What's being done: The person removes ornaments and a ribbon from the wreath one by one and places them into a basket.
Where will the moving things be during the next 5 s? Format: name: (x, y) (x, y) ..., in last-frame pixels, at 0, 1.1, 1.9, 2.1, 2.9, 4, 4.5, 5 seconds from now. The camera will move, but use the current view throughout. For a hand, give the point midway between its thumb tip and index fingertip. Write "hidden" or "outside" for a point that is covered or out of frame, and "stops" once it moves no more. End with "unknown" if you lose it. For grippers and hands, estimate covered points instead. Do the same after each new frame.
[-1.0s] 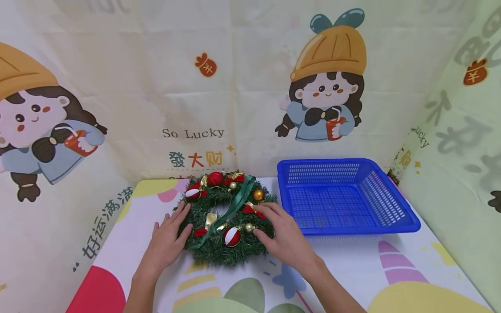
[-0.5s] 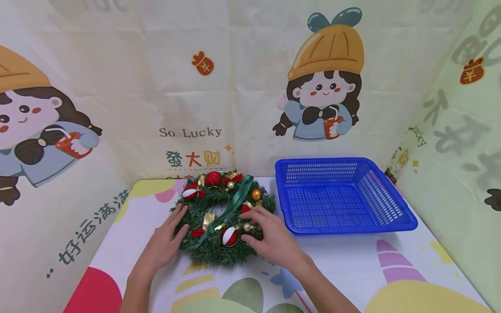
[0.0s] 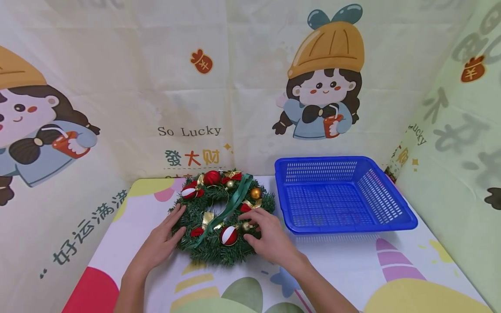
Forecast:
small pale gold ball ornament: (246, 226) (246, 227) (246, 228) (246, 228) (250, 223) (273, 206) (290, 200) (296, 202)
right hand: (240, 230) (244, 229) (243, 232) (243, 232) (248, 226) (274, 211) (290, 204) (296, 204)

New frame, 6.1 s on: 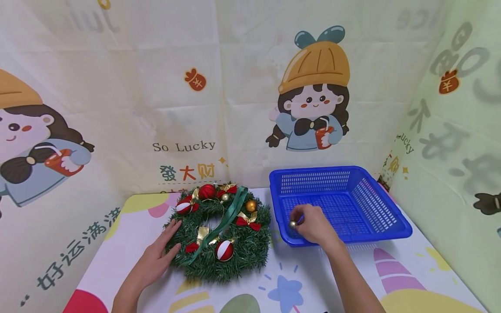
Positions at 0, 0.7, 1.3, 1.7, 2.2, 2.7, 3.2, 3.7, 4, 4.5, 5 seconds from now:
small pale gold ball ornament: (293, 224) (293, 229) (293, 230) (292, 230) (293, 231) (293, 231) (294, 234) stops
right hand: (294, 228) (297, 233) (296, 234) (296, 234) (296, 233) (296, 234) (295, 232) (291, 225) (288, 219) (276, 214) (255, 227)

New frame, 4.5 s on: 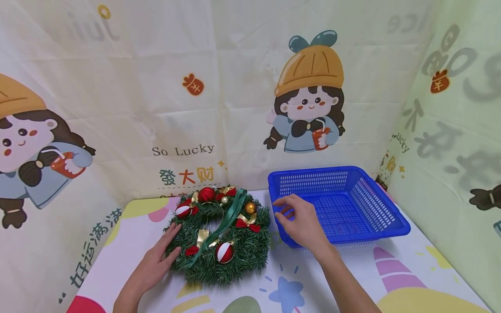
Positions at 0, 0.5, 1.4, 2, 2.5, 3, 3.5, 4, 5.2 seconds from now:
red and white ball ornament: (225, 253) (225, 253) (225, 253) (224, 253) (225, 253) (224, 254) (225, 250) (229, 242) (244, 227)
right hand: (274, 214) (254, 227) (231, 249) (224, 254) (224, 253) (222, 256) (224, 253) (229, 245) (244, 229)

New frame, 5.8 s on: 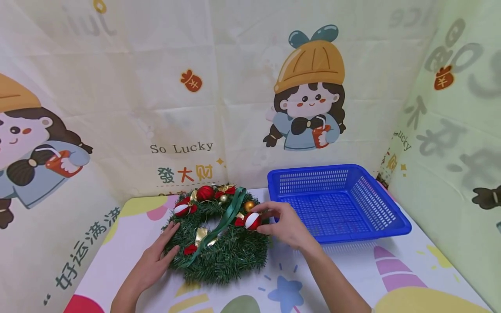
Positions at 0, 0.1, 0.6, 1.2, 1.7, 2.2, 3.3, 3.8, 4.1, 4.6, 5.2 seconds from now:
red and white ball ornament: (253, 222) (254, 220) (260, 215) (272, 208) (281, 207) (288, 209) (293, 220) (293, 225) stops
right hand: (254, 223) (255, 222) (262, 217) (275, 210) (284, 209) (290, 211) (296, 223) (296, 226) stops

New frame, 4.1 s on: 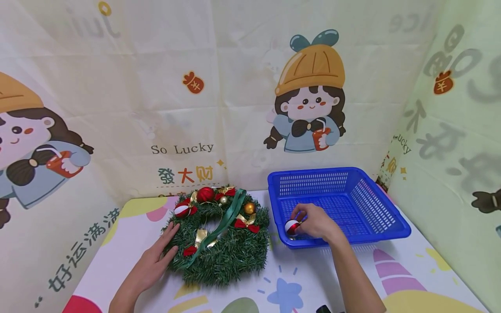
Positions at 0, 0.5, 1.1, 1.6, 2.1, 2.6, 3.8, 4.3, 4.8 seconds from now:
right hand: (295, 229) (294, 230) (294, 229) (293, 228) (293, 223) (294, 217) (282, 198) (259, 203) (246, 205)

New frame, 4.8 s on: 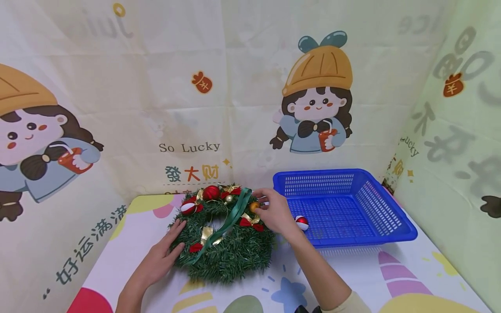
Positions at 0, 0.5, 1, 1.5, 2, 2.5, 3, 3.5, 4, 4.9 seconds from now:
orange-gold ball ornament: (254, 206) (254, 206) (255, 207) (255, 208) (253, 207) (253, 205) (254, 204) (258, 204) (269, 207) (289, 208)
right hand: (252, 204) (251, 205) (253, 209) (254, 211) (250, 209) (250, 207) (251, 206) (255, 207) (267, 210) (287, 210)

